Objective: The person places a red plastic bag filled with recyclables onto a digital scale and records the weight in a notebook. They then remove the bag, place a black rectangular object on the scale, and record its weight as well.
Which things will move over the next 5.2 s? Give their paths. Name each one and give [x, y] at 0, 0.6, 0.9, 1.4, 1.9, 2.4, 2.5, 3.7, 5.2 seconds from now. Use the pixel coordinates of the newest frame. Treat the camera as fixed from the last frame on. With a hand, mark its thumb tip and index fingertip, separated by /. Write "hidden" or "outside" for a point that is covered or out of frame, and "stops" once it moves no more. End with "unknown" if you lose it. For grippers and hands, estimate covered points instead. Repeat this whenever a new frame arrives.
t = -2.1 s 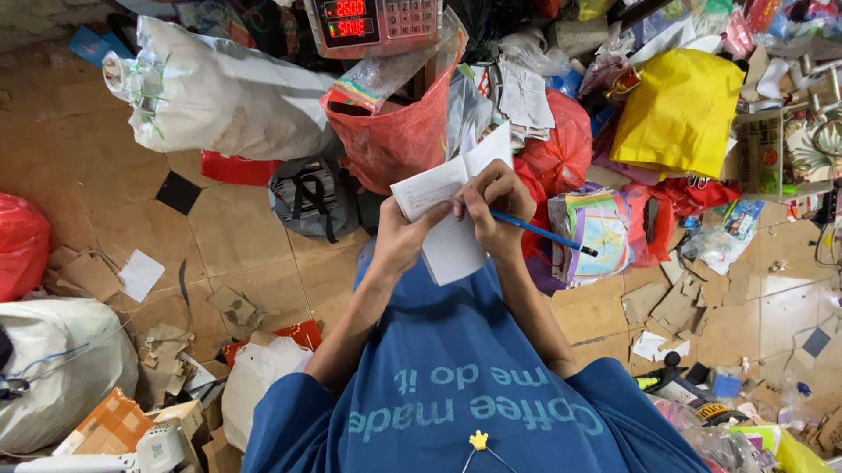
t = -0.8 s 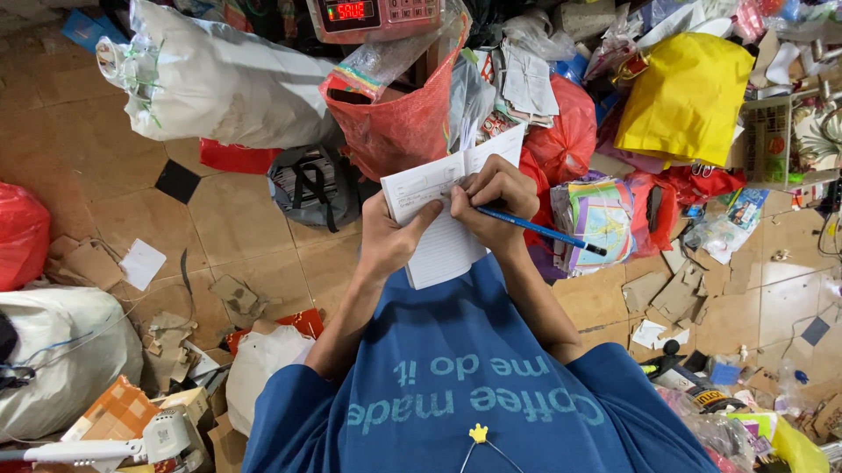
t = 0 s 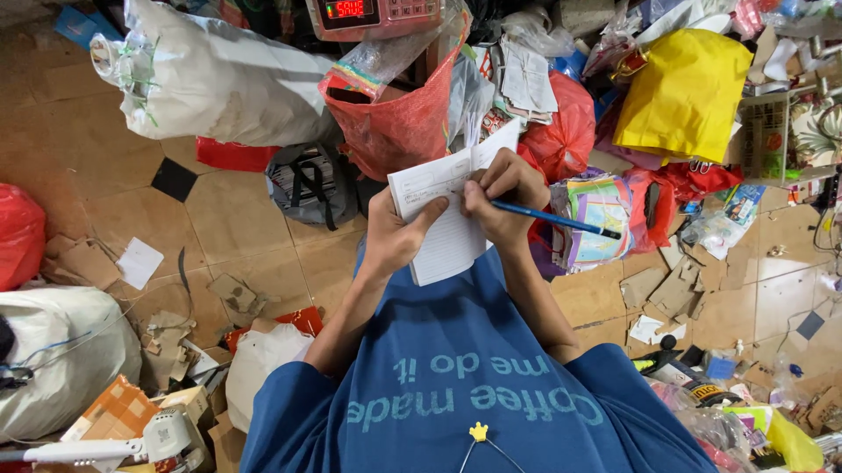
blue pencil: [550, 218] [556, 218] [554, 216] [552, 217] [550, 213] [554, 220] [554, 219] [550, 215] [586, 216]
right hand: [467, 180]/[493, 195] [466, 179]/[491, 191] [466, 178]/[489, 190] [465, 173]/[489, 190] [465, 172]/[489, 188] [472, 175]/[499, 193] [471, 174]/[498, 193] [475, 170]/[501, 188] [569, 164]/[513, 165]

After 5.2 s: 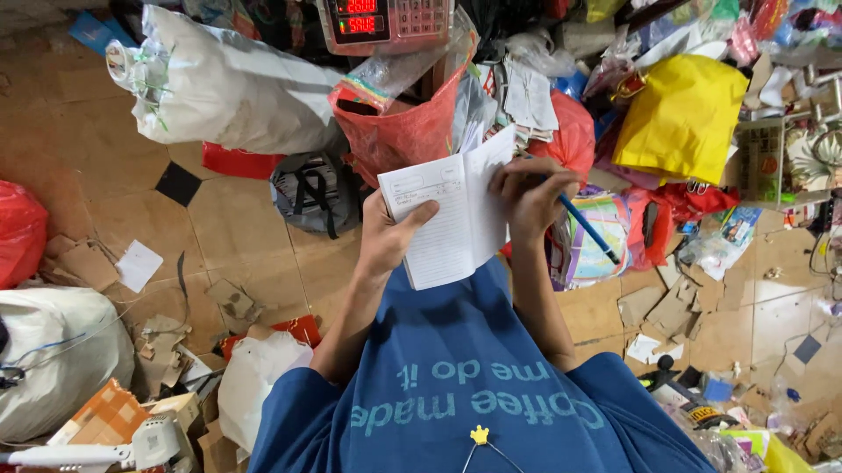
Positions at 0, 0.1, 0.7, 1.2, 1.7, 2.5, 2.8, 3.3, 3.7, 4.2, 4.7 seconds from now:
small lined notebook: [447, 210] [444, 205] [437, 211] [420, 185] [430, 197] [438, 167] [457, 152] [492, 112] outside outside outside
blue pencil: [585, 226] [561, 211] [544, 207] [509, 195] [434, 210] hidden hidden hidden hidden hidden hidden
left hand: [436, 205]/[434, 186] [432, 203]/[431, 184] [370, 191]/[385, 181] [381, 187]/[393, 171] [402, 177]/[417, 157] [427, 161]/[401, 128] [434, 161]/[413, 132] [470, 129]/[464, 113] [560, 43]/[540, 23] [578, 39]/[581, 29] [495, 143]/[496, 130]
right hand: [570, 174]/[515, 174] [547, 157]/[520, 162] [485, 177]/[515, 173] [470, 154]/[503, 161] [443, 175]/[425, 154] [450, 192]/[457, 157] [457, 193]/[469, 151] [494, 163]/[502, 145] [554, 60]/[564, 49] outside [475, 115]/[474, 102]

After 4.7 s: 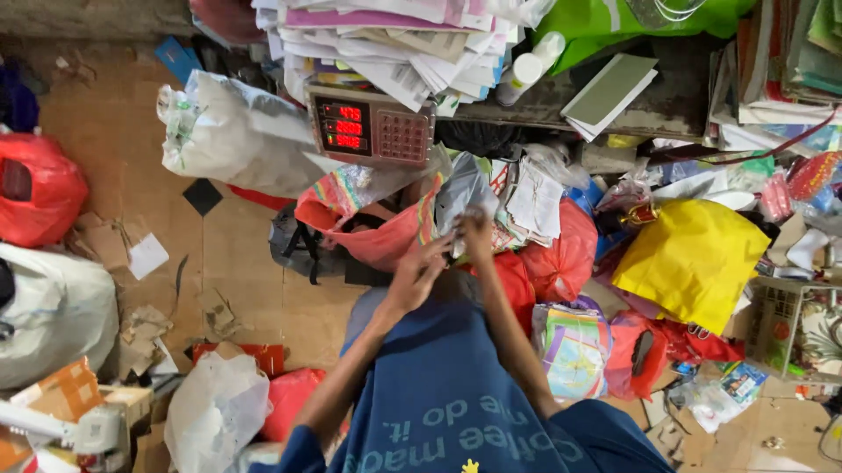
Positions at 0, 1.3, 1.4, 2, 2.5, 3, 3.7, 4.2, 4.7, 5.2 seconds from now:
left hand: [442, 260]/[450, 248] [377, 231]/[371, 211] [377, 231]/[370, 212] [376, 233]/[370, 215] [375, 231]/[369, 213] [376, 232]/[369, 212] [373, 231]/[366, 213] [374, 230]/[369, 212] [374, 231]/[367, 214] [367, 233]/[362, 219]
right hand: [464, 216]/[469, 204] [396, 170]/[426, 139] [397, 168]/[426, 138] [398, 170]/[427, 131] [398, 166]/[422, 122] [403, 179]/[422, 134] [399, 170]/[418, 125] [391, 190]/[401, 145] [394, 174]/[412, 130] [397, 196]/[413, 150]

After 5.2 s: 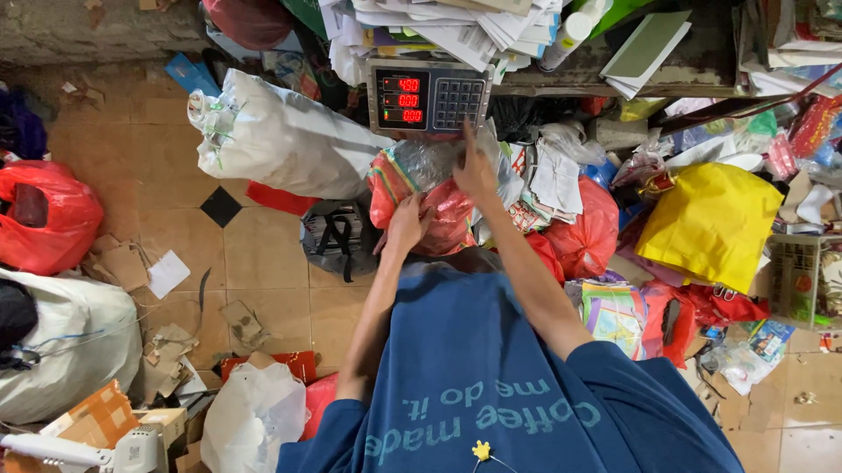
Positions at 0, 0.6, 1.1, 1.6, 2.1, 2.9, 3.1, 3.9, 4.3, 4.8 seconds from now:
red and clear striped sack of recyclables: [429, 194] [427, 200] [418, 204] [397, 251] [418, 274] [405, 380] [367, 399] [170, 405] [88, 331] [32, 211]
left hand: [432, 208]/[422, 195] [402, 218]/[395, 197] [378, 233]/[367, 219] [361, 283]/[366, 286] [390, 313]/[395, 316] [384, 418]/[386, 415] [360, 436]/[372, 432] outside/[138, 462] [44, 387]/[63, 377] outside
right hand: [459, 165]/[471, 117] [451, 203]/[459, 194] [438, 244]/[448, 243] [418, 299]/[424, 284] [462, 256]/[474, 251] [407, 337]/[418, 346] [363, 359]/[374, 363] [158, 356]/[190, 355] [101, 281]/[127, 289] [57, 185]/[78, 198]

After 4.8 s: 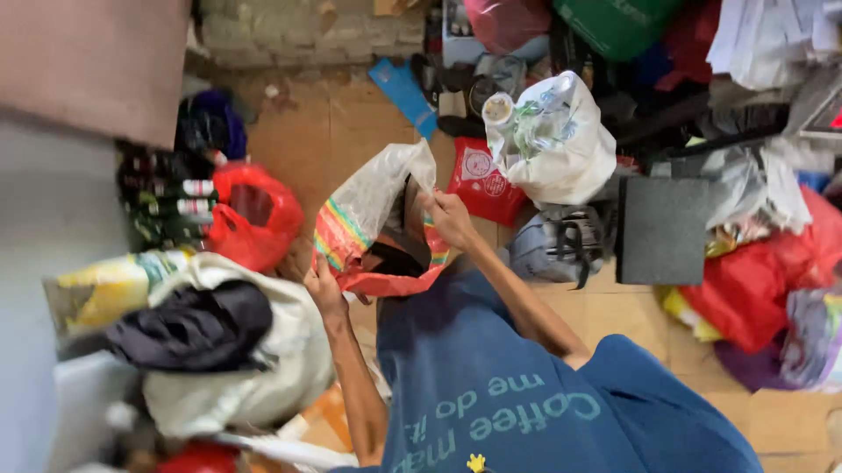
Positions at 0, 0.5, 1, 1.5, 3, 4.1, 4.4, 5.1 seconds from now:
red and clear striped sack of recyclables: [382, 223] [409, 149] [459, 98] [480, 66] outside outside outside [464, 37]
left hand: [318, 254]/[332, 249] [344, 156]/[353, 167] [387, 117]/[395, 128] [411, 78]/[413, 89] outside outside outside [402, 24]/[399, 34]
right hand: [423, 199]/[426, 211] [462, 159]/[459, 180] [492, 136]/[483, 150] [520, 96]/[512, 107] [452, 47]/[469, 48] [450, 49]/[449, 56] [451, 67]/[445, 73] [444, 88]/[444, 91]

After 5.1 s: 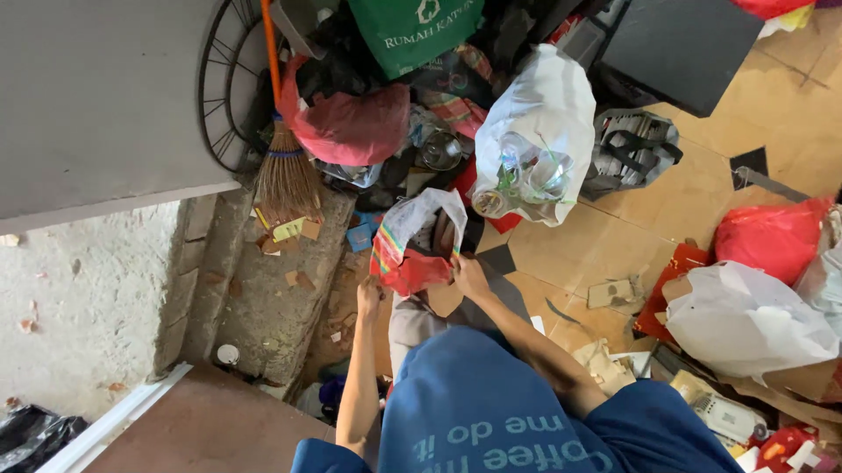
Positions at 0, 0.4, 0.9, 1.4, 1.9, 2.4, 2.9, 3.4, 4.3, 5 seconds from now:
red and clear striped sack of recyclables: [418, 242] [417, 239] [431, 222] [425, 216] [441, 192] stops
left hand: [378, 274]/[386, 279] [368, 237]/[379, 237] [407, 227]/[402, 228] [415, 254]/[407, 251] [432, 253]/[421, 246] [479, 230]/[472, 220] [600, 209]/[589, 181] [723, 185]/[710, 149] outside outside
right hand: [451, 258]/[452, 256] [464, 218]/[460, 227] [453, 260]/[449, 255] [458, 237]/[457, 229] [501, 245]/[500, 235] [508, 259]/[523, 238] [603, 250]/[644, 225] [708, 212]/[758, 183] outside outside

